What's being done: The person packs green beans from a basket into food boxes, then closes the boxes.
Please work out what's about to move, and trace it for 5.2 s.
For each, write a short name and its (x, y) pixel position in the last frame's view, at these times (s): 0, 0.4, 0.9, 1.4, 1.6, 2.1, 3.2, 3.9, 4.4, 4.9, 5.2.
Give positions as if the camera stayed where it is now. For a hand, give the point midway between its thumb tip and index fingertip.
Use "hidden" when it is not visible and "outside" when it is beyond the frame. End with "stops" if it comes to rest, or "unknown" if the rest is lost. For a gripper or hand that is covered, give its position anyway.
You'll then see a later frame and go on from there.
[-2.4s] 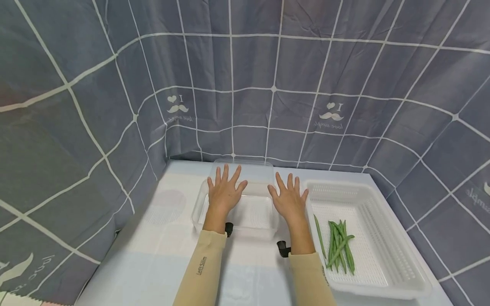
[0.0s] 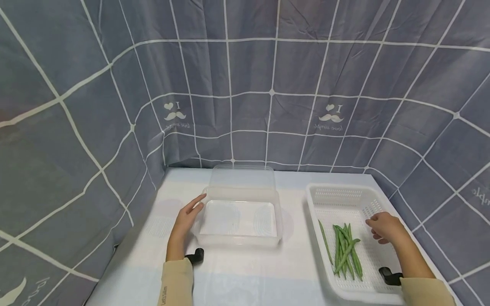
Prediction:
green bean: (346, 254) (346, 254) (346, 253) (346, 252) (346, 253) (343, 246) (290, 203) (258, 209) (252, 218) (249, 223) (247, 223)
right hand: (369, 223) (362, 237) (350, 238) (346, 234) (345, 232) (340, 222) (285, 177) (251, 183) (243, 196) (238, 202) (235, 203)

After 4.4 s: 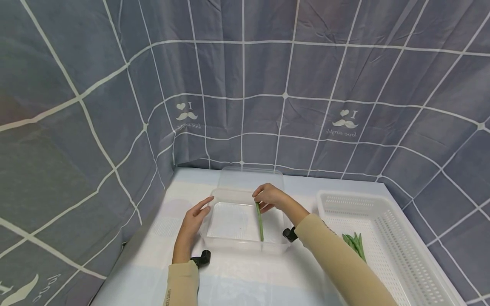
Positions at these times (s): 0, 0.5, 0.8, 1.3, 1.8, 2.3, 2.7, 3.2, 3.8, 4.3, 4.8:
green bean: (260, 223) (257, 227) (255, 228) (247, 229) stops
right hand: (252, 199) (246, 206) (244, 207) (246, 204) (266, 189) (313, 185) (334, 202) (358, 223) (365, 243) (364, 247) (358, 246)

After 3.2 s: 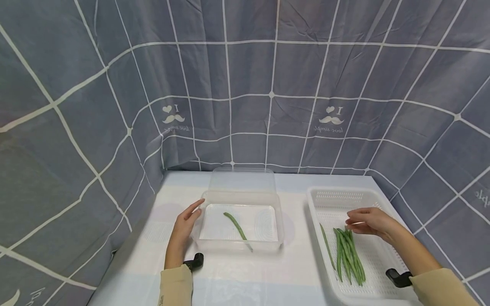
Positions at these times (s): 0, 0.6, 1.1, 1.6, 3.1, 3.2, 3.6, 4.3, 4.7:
green bean: hidden hidden hidden hidden (349, 237) (349, 233) (343, 224) (318, 211) (293, 205)
right hand: (347, 216) (355, 235) (354, 239) (348, 240) (341, 226) (340, 222) (335, 214) (309, 198) (285, 193)

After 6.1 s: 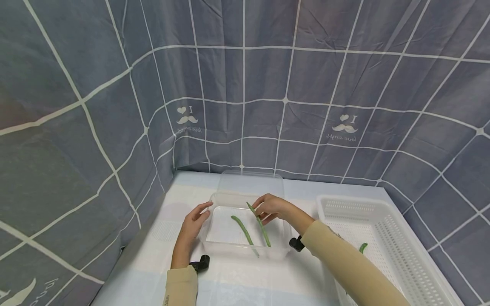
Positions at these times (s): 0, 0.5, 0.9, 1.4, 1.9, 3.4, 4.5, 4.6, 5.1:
green bean: (260, 224) (258, 228) (259, 234) stops
green bean: (362, 250) (362, 250) (362, 250) (362, 250) (362, 250) (362, 250) (362, 250) (362, 250) (372, 268)
right hand: (251, 213) (249, 220) (250, 227) (251, 221) (260, 201) (330, 204) (363, 246) (363, 248) (361, 251)

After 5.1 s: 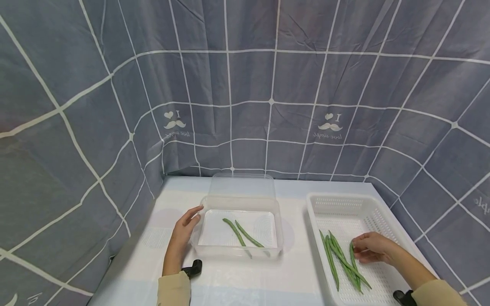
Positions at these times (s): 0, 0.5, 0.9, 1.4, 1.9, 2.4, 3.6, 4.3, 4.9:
green bean: (353, 259) (344, 256) (339, 256) (339, 256) (345, 241) (336, 228) (278, 211) (263, 220) (257, 230)
right hand: (351, 246) (341, 246) (333, 247) (335, 246) (337, 230) (326, 216) (270, 199) (254, 207) (246, 222)

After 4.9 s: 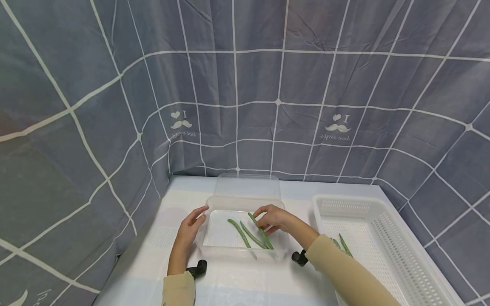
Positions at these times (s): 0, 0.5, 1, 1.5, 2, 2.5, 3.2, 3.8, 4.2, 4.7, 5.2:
green bean: (345, 246) (345, 246) (345, 246) (345, 246) (345, 246) (345, 246) (345, 246) (345, 246) (361, 263) (359, 269) (359, 272)
right hand: (252, 223) (252, 228) (256, 218) (278, 206) (309, 205) (335, 221) (347, 234) (346, 240) (338, 242) (331, 246) (327, 245)

